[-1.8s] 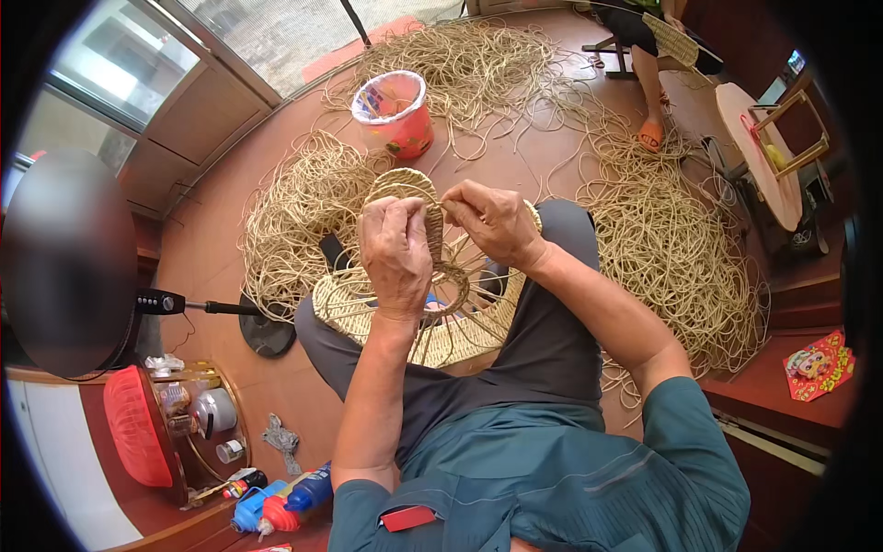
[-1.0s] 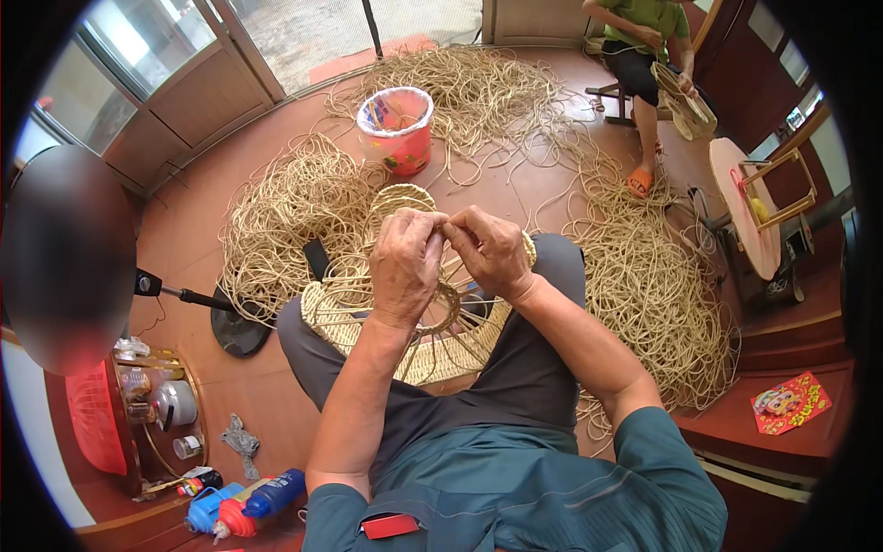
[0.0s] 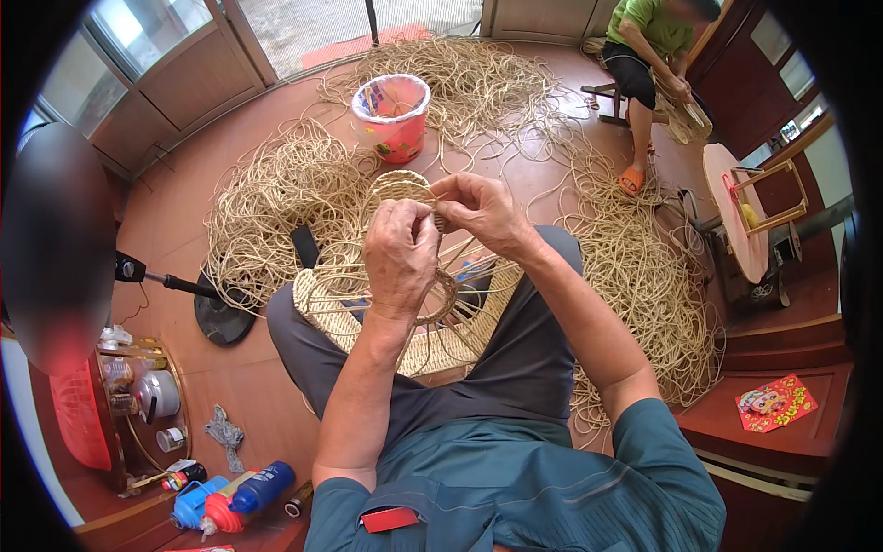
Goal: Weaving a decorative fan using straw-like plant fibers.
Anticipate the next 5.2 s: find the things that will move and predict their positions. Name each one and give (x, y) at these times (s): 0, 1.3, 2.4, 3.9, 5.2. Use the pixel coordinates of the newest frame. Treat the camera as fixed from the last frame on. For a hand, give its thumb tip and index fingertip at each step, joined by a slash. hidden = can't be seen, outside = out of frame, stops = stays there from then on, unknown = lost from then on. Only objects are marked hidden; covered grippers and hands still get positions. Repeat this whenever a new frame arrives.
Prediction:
woven straw fan-shaped basket frame: (425, 293) (408, 288) (418, 295) (372, 167) (409, 265)
left hand: (424, 217)/(424, 212) (437, 250)/(437, 213) (336, 267)/(336, 253) (323, 190)/(308, 219) (386, 302)/(399, 305)
right hand: (440, 202)/(433, 193) (441, 205)/(435, 198) (436, 208)/(441, 187) (549, 277)/(548, 256) (527, 268)/(530, 252)

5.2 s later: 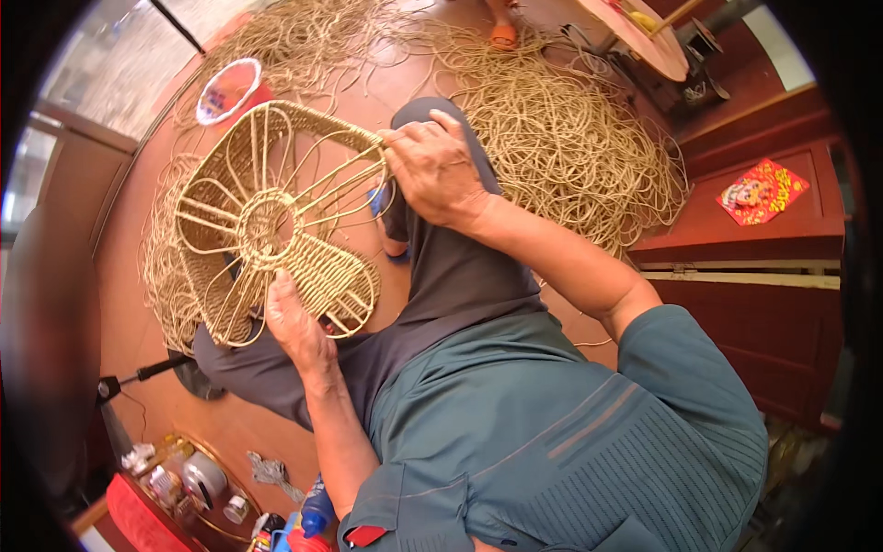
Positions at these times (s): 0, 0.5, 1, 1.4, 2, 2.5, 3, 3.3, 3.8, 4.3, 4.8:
woven straw fan-shaped basket frame: (276, 228) (282, 225) (286, 230) (286, 232) (288, 229) (294, 236) (296, 242) (297, 244) (299, 237) (290, 232) (290, 232)
left hand: (281, 274)/(295, 269) (287, 275)/(299, 257) (294, 276)/(306, 264) (297, 284)/(311, 270) (279, 342)/(308, 340) (283, 333)/(309, 325) (293, 336)/(313, 328) (297, 336)/(315, 329) (302, 331)/(315, 320) (320, 334)/(320, 320) (285, 339)/(306, 373)
right hand: (393, 160)/(389, 143) (410, 162)/(405, 149) (409, 155)/(405, 144) (417, 158)/(403, 145) (502, 146)/(497, 145) (468, 196)/(465, 194) (468, 219)/(466, 218) (469, 224)/(468, 224) (490, 190)/(490, 189) (562, 68)/(522, 88) (462, 134)/(439, 140)

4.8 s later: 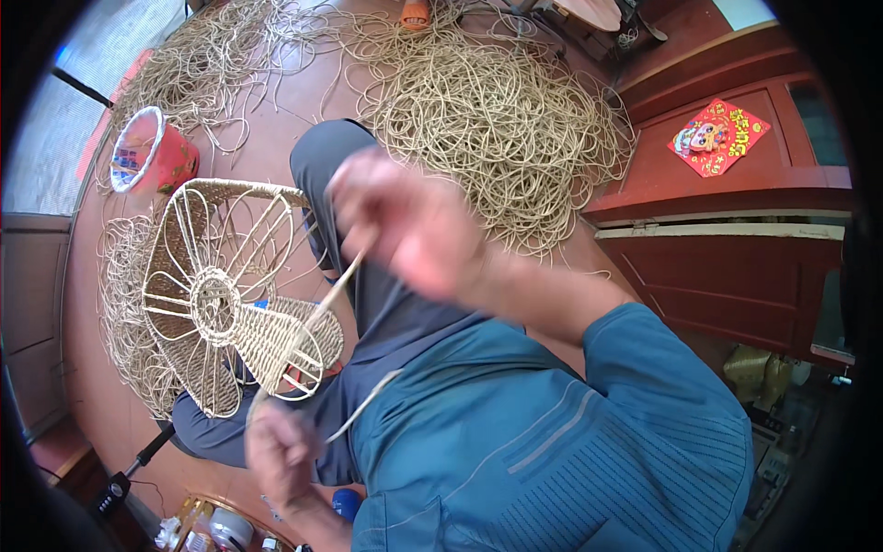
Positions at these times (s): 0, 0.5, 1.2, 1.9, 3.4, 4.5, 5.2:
long twisted straw cord: (320, 312) (425, 256) (511, 298) (530, 338) (235, 403) (344, 435) (338, 420)
left hand: (253, 417)/(283, 440) (164, 507)/(175, 507) (145, 471)/(154, 460) (132, 474)/(137, 458) outside (319, 376)/(327, 363) (313, 373)/(318, 359)
right hand: (366, 169)/(342, 182) (541, 56)/(546, 61) (631, 67)/(637, 79) (653, 92)/(634, 86) (318, 161)/(299, 182) (320, 358)/(304, 347) (321, 369)/(307, 364)

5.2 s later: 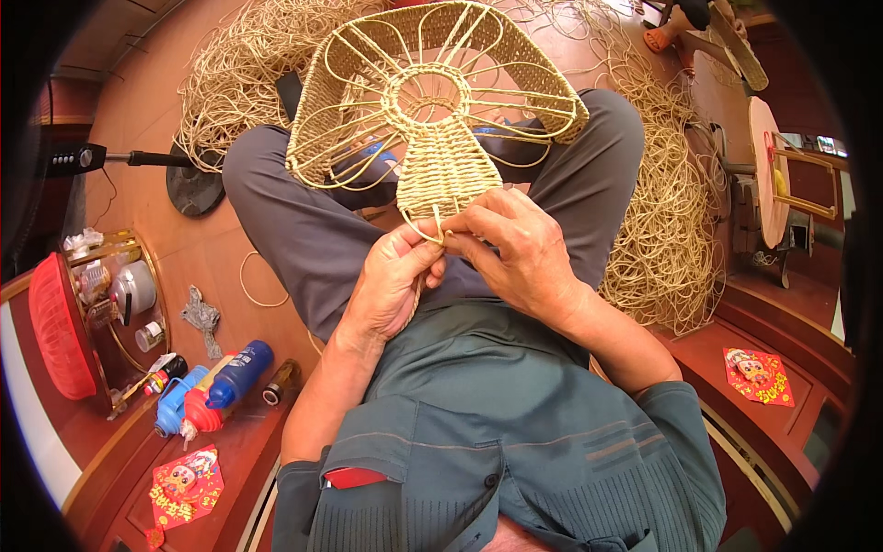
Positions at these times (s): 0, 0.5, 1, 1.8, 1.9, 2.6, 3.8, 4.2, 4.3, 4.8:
long twisted straw cord: (417, 293) (471, 261) (452, 258) (428, 298) (427, 300) (457, 258) (417, 305) (413, 309) (411, 309) (401, 307)
left hand: (438, 236)/(449, 230) (439, 245)/(446, 235) (434, 244)/(441, 235) (437, 235)/(447, 229) (439, 235)/(450, 229) (449, 242)/(452, 240) (447, 239)/(447, 203) (451, 240)/(448, 204) (449, 237)/(446, 206) (443, 234)/(442, 226)
right hand: (461, 240)/(458, 224) (523, 235)/(511, 246) (462, 273)/(456, 283) (499, 224)/(505, 205) (487, 232)/(494, 215) (471, 284)/(474, 279) (487, 240)/(504, 221) (443, 266)/(450, 250) (450, 268)/(457, 259) (474, 233)/(468, 240)

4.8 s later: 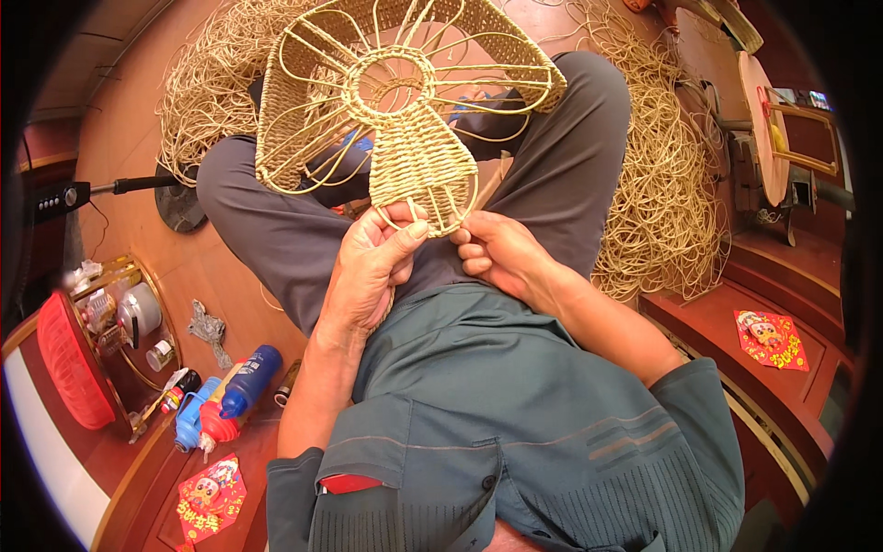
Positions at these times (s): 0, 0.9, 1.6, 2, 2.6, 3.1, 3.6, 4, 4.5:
left hand: (423, 222)/(423, 214) (420, 224)/(423, 200) (424, 220)/(426, 202) (427, 221)/(430, 205) (426, 220)/(439, 193) (433, 221)/(443, 201) (436, 222)/(440, 205) (434, 222)/(440, 188) (437, 216)/(441, 188)
right hand: (460, 216)/(455, 224) (448, 224)/(457, 210) (476, 232)/(474, 243) (446, 177)/(433, 186) (441, 231)/(450, 209) (473, 239)/(469, 241) (448, 178)/(433, 185) (471, 215)/(477, 202) (461, 239)/(464, 229)

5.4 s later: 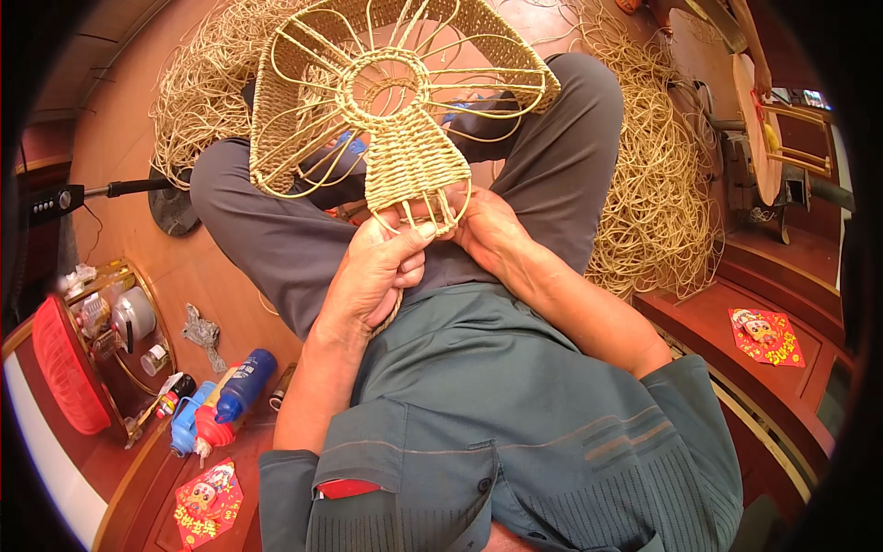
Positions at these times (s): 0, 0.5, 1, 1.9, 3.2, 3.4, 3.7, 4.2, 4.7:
right hand: (438, 184)/(427, 186) (490, 184)/(479, 178) (439, 234)/(452, 212) (467, 232)/(469, 232) (462, 203)/(460, 213) (466, 211)/(467, 220) (469, 227)/(471, 231) (465, 217)/(458, 220) (466, 219)/(454, 218)

